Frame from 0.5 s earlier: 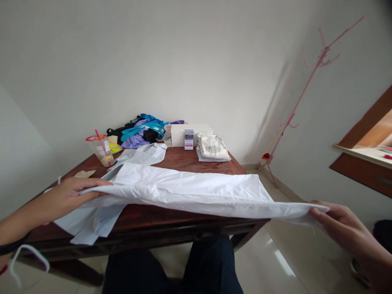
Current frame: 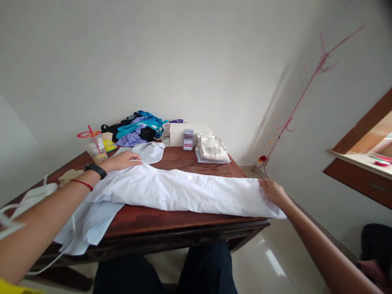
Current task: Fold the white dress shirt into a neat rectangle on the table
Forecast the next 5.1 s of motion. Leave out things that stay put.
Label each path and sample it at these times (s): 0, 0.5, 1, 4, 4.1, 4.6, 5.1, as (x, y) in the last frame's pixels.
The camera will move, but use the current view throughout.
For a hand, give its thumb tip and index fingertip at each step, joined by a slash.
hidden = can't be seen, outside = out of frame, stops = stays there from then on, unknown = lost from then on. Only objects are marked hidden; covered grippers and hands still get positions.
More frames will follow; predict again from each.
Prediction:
white dress shirt: (184, 192) (180, 191) (183, 191) (185, 192) (183, 193) (167, 189) (161, 189)
right hand: (260, 180)/(260, 186) (246, 180)/(248, 185) (251, 182)/(251, 183) (252, 182)/(252, 186) (250, 179)/(249, 183) (224, 180)/(224, 178) (210, 188)/(210, 184)

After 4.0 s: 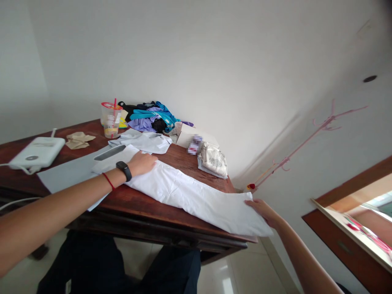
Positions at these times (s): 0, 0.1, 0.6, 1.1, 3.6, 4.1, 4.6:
white dress shirt: (178, 189) (179, 190) (164, 181) (159, 179) hidden hidden (160, 182)
right hand: (244, 201)/(242, 205) (242, 198)/(240, 201) (220, 190)/(220, 189) (203, 194)/(205, 190) (218, 170)/(214, 175) (215, 171)/(212, 175) (213, 170)/(210, 175)

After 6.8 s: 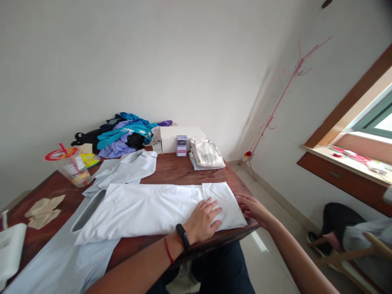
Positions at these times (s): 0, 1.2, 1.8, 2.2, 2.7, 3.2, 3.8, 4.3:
white dress shirt: (164, 211) (144, 211) (144, 209) (141, 208) (141, 207) (139, 203) stops
left hand: (222, 223)/(223, 209) (184, 187)/(200, 202) (187, 197)/(177, 177) (192, 208)/(198, 194) (189, 213)/(186, 192) (175, 232)/(182, 190) stops
right hand: (235, 197)/(233, 196) (183, 196)/(191, 200) (203, 200)/(202, 187) (192, 219)/(188, 199) (197, 206)/(194, 198) (205, 197)/(201, 195) stops

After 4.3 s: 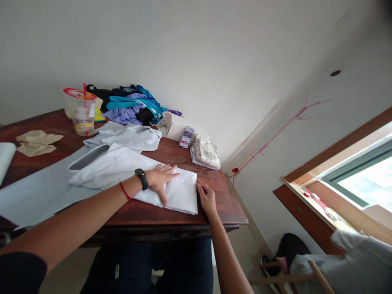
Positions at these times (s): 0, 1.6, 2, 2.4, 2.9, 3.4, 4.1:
white dress shirt: (137, 171) (141, 176) (141, 175) (137, 173) (136, 176) (134, 177) (149, 176)
left hand: (163, 206)/(180, 174) (163, 207)/(179, 173) (160, 207)/(176, 171) (158, 210)/(172, 171) (146, 139)/(146, 141) (150, 161)/(151, 148) (139, 133)/(139, 131)

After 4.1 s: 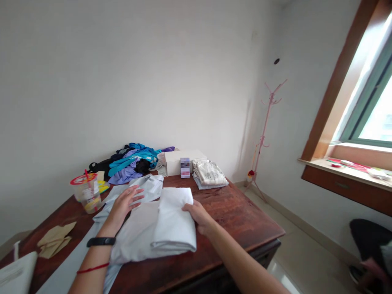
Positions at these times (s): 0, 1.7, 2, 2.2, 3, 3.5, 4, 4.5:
white dress shirt: (159, 227) (195, 232) (192, 228) (192, 228) (192, 231) (190, 234) stops
left hand: (138, 190)/(139, 187) (185, 225)/(190, 218) (176, 220)/(180, 218) (166, 210)/(172, 213) (176, 209)/(175, 198) (170, 201)/(176, 200) (170, 202)/(177, 203) (169, 201)/(177, 204)
right hand: (183, 211)/(181, 203) (184, 215)/(180, 192) (173, 236)/(173, 210) (171, 246)/(170, 218) (181, 224)/(179, 207) (176, 228)/(175, 210) (178, 226)/(176, 209) (178, 226)/(177, 209)

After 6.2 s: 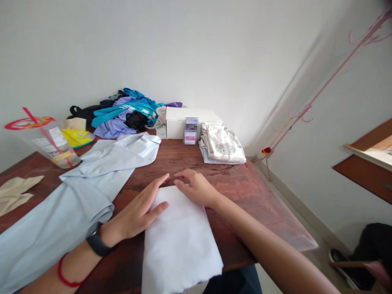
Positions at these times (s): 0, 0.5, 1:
white dress shirt: (180, 237) (179, 218) (179, 204)
left hand: (166, 203)/(168, 176) (158, 200)/(162, 177) (154, 201)/(162, 183)
right hand: (177, 181)/(173, 179) (181, 185)/(178, 188) (182, 183)/(178, 187)

